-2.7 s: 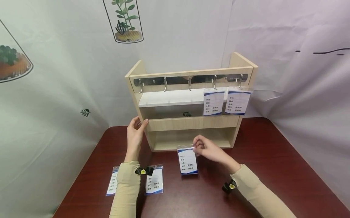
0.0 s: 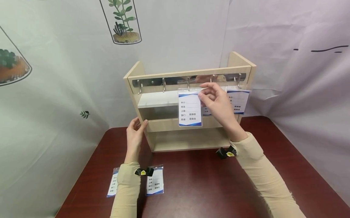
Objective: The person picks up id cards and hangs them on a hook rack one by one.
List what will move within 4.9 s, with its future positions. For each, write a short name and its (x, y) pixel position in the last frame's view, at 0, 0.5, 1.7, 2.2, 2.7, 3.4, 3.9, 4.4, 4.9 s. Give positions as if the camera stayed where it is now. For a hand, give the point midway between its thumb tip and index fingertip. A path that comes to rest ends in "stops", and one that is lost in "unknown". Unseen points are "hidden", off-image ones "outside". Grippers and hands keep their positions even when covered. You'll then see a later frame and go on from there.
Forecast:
right hand: (198, 91) (196, 91) (196, 92) (198, 94) (201, 98) (208, 101) (231, 100) (255, 102) (244, 112)

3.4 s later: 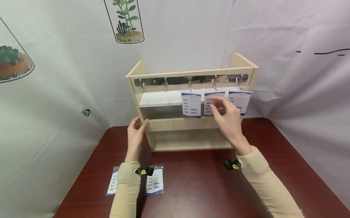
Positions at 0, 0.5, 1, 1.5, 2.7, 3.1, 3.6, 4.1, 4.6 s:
left hand: (141, 118) (141, 118) (141, 118) (141, 118) (141, 118) (141, 118) (141, 118) (141, 123) (142, 137)
right hand: (210, 101) (233, 101) (257, 103) (246, 113) (239, 119) stops

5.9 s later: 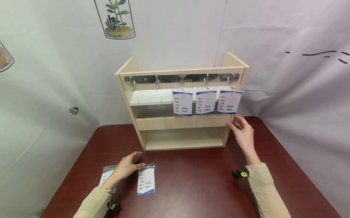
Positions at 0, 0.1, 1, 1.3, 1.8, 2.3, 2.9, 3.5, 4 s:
white and blue ID card: (146, 179) (146, 179) (146, 179) (146, 179) (149, 179) (150, 179) (151, 182) (153, 178) (155, 166)
left hand: (139, 161) (140, 162) (142, 169) (142, 170) (142, 171) (140, 173) (139, 176) (144, 169) (148, 155)

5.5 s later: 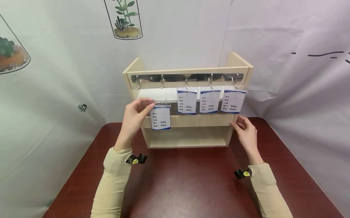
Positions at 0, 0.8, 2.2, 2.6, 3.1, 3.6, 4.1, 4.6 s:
white and blue ID card: (161, 116) (165, 102) (167, 102) (168, 102) (165, 102) stops
left hand: (151, 103) (152, 87) (154, 87) (153, 89) (154, 103) (153, 113) (148, 116) (125, 124)

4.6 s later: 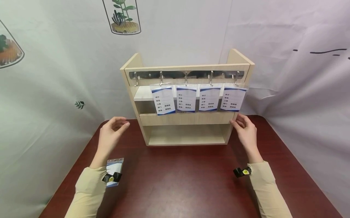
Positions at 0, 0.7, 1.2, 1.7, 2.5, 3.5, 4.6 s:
white and blue ID card: (113, 173) (113, 173) (113, 173) (113, 173) (112, 174) (114, 172) (120, 162)
left hand: (124, 122) (110, 136) (112, 149) (112, 158) (108, 165) (105, 164) (109, 152)

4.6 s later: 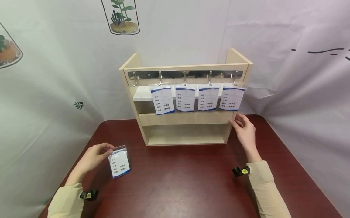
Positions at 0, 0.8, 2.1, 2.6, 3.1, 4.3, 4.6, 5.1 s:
white and blue ID card: (119, 162) (126, 145) (136, 113) (139, 103) stops
left hand: (109, 152) (115, 134) (121, 99) (124, 88) (125, 84) stops

